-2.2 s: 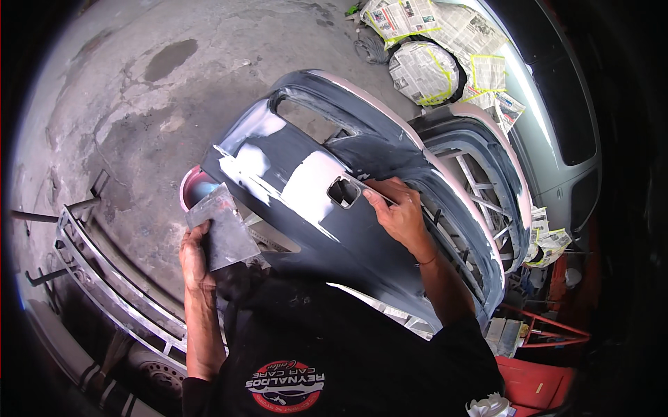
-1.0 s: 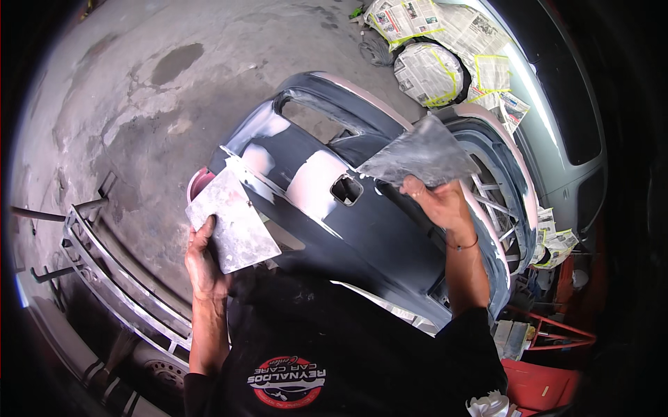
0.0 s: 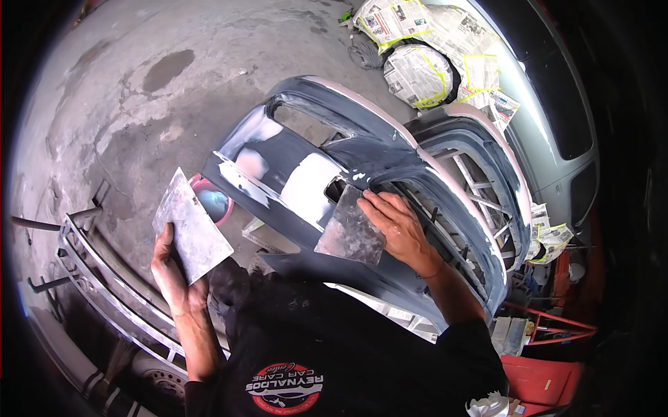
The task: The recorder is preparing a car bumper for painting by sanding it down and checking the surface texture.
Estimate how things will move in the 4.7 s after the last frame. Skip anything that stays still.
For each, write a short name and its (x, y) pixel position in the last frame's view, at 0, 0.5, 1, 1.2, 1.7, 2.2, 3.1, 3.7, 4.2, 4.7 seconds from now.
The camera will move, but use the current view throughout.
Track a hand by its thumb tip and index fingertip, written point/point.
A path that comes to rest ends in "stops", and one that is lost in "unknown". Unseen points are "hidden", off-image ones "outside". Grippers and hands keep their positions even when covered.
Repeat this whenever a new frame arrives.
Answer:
metal putty spreader plate: (192, 227) (193, 224) (198, 224) (215, 225) (256, 241) (169, 239) (180, 233) (178, 235) (184, 235) hidden
metal putty spreader plate: (353, 227) (346, 221) (356, 239) (398, 209) (344, 204) (384, 170) (371, 170) (388, 165) (374, 169) (365, 189)
left hand: (166, 226)/(177, 210) (169, 223)/(181, 206) (173, 222)/(184, 205) (192, 219)/(204, 204) (225, 226)/(235, 211) (146, 233)/(157, 223) (156, 232)/(167, 216) stops
right hand: (381, 222)/(364, 201) (374, 215)/(359, 195) (379, 224)/(360, 210) (392, 220)/(386, 205) (351, 229)/(343, 207) (370, 186)/(366, 183) (361, 189)/(357, 192) (375, 189)/(374, 191) (368, 195)/(370, 190) (369, 193)/(375, 192)

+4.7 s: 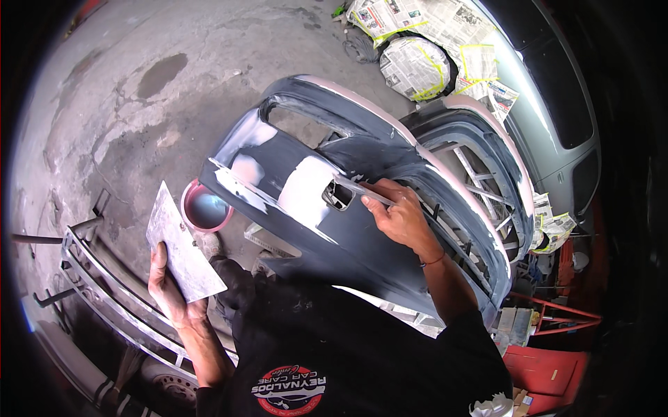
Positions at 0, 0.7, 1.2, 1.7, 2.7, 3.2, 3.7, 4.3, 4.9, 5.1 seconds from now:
metal putty spreader plate: hidden hidden (190, 243) (196, 248) (204, 243) (123, 271) (112, 258) (130, 254) (122, 264) (117, 264)
metal putty spreader plate: (364, 191) (381, 172) (371, 169) (337, 185) (435, 173) (222, 331) (226, 268) (372, 259) (282, 237) (251, 255)
right hand: (368, 195)/(374, 193) (375, 195)/(378, 196) (368, 189)/(377, 191) (357, 178)/(350, 168) (413, 190)/(405, 186) (230, 319)/(203, 298) (225, 293)/(231, 285) (363, 275)/(362, 268) (287, 255)/(299, 249) (264, 273)/(271, 265)

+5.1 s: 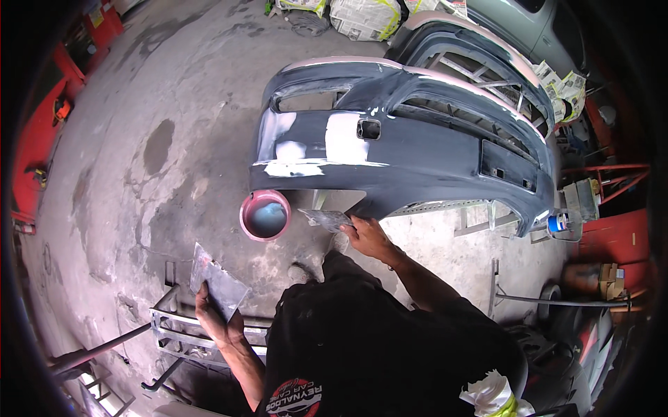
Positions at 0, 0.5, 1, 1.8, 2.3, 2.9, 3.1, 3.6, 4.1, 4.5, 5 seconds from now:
metal putty spreader plate: (218, 284) (232, 275) (158, 304) (210, 278) (193, 331) (204, 275) (179, 290) (193, 315) (192, 289) (206, 279) (200, 288)
metal putty spreader plate: (327, 219) (296, 249) (280, 246) (235, 273) (198, 256) (215, 260) (205, 290) (238, 310) (205, 291) (226, 335) (233, 241)
left hand: (201, 285)/(207, 270) (220, 277)/(225, 265) (148, 313)/(147, 304) (206, 283)/(203, 271) (193, 331)/(182, 328) (201, 290)/(208, 273) (172, 297)/(179, 291) (204, 311)/(183, 309) (200, 296)/(209, 285) (205, 318)/(204, 299) (189, 302)/(187, 287)
right hand: (344, 227)/(346, 218) (324, 258)/(304, 240) (290, 262)/(280, 252) (258, 277)/(228, 275) (207, 273)/(195, 262) (213, 283)/(201, 264) (215, 293)/(217, 286) (223, 297)/(231, 297) (218, 308)/(197, 284) (243, 350)/(203, 326) (227, 250)/(226, 230)

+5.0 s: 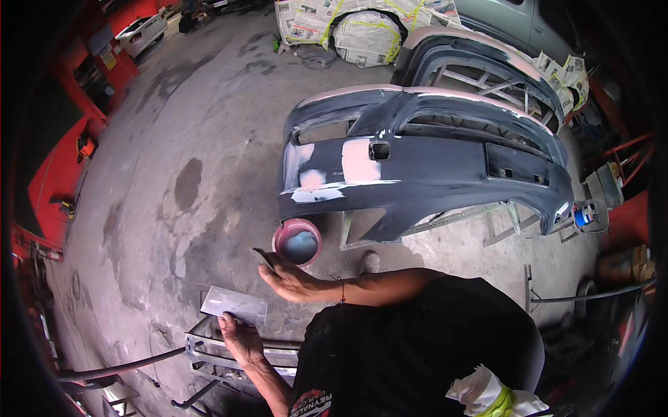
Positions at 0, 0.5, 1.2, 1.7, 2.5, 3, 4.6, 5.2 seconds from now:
metal putty spreader plate: (235, 305) (235, 287) (239, 288) (239, 319) (253, 298) (274, 298) (272, 280) (308, 256)
metal putty spreader plate: (265, 261) (252, 314) (261, 303) (306, 323) (272, 334) (286, 252) (309, 293) (318, 286)
left hand: (224, 317)/(223, 305) (204, 301)/(225, 271) (227, 296)/(245, 293) (240, 319)/(234, 317) (232, 298)/(257, 278) (253, 305)/(255, 290) (268, 287)/(252, 287) outside
right hand: (260, 268)/(259, 252) (267, 333)/(247, 307) (261, 312)/(250, 297) (288, 318)/(282, 309) (287, 347)/(253, 331) (281, 243)/(277, 244) (294, 272)/(291, 275) (313, 271)/(307, 263)

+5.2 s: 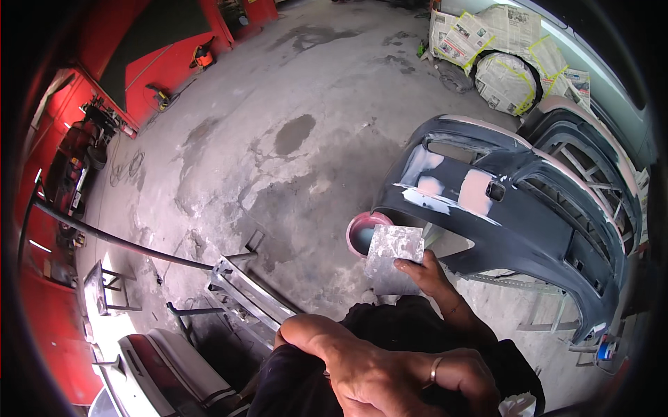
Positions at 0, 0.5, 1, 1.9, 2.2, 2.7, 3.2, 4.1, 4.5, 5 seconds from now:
metal putty spreader plate: (397, 250) (406, 252) (403, 251) (325, 261) (292, 261) (352, 237) (360, 239) (350, 253) (325, 249) (335, 252)
metal putty spreader plate: (390, 279) (398, 283) (397, 287) (347, 289) (374, 259) (357, 213) (359, 230) (354, 254) (351, 265) (358, 262)
left hand: outside outside (352, 255)/(347, 240) (317, 260)/(319, 255) (294, 261)/(290, 244) (361, 249)/(350, 224) (355, 254)/(364, 248) (342, 239)/(354, 243) (313, 239)/(332, 246) (323, 258)/(339, 253)
right hand: (395, 264)/(392, 256) (406, 268)/(404, 259) (404, 265)/(401, 260) (363, 307)/(344, 304) (386, 265)/(372, 251) (359, 228)/(356, 212) (374, 241)/(359, 220) unknown

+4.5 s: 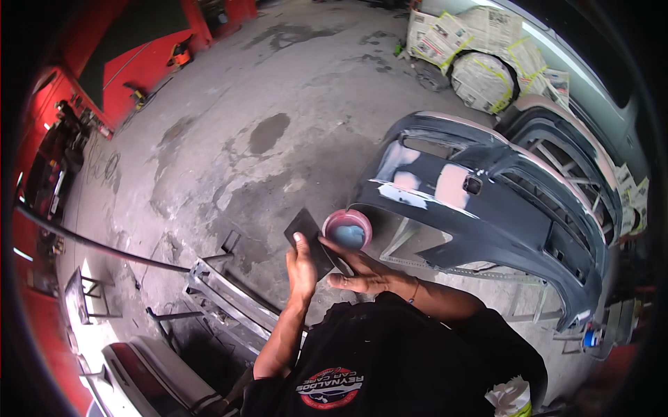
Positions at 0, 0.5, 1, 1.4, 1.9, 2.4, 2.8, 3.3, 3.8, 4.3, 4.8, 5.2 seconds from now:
metal putty spreader plate: (308, 242) (318, 245) (327, 246) (340, 257) (347, 258) (305, 236) (337, 231) (342, 243) (350, 232) (332, 232) (316, 249) (322, 224)
metal putty spreader plate: (335, 259) (342, 256) (348, 257) (353, 244) (362, 231) (380, 230) (335, 270) (331, 293) (344, 249) (325, 265) (368, 222) (328, 250)
left hand: (296, 232)/(314, 240) (306, 251)/(322, 246) (318, 240)/(332, 248) (321, 249)/(339, 251) (341, 250)/(348, 254) (295, 232)/(291, 225) (314, 225)/(341, 223) (311, 223)/(350, 218) (312, 234)/(350, 223) (289, 233)/(330, 216) (308, 251)/(312, 241) (293, 228)/(327, 221)
right hand: (332, 280)/(329, 238) (337, 255)/(342, 230) (338, 268)/(344, 241) (344, 260)/(345, 233) (354, 251)/(348, 224) (388, 242)/(390, 233) (345, 284)/(329, 262) (340, 315)/(317, 281) (341, 256)/(338, 230) (330, 286)/(318, 253) (362, 216)/(361, 209) (331, 266)/(325, 237)

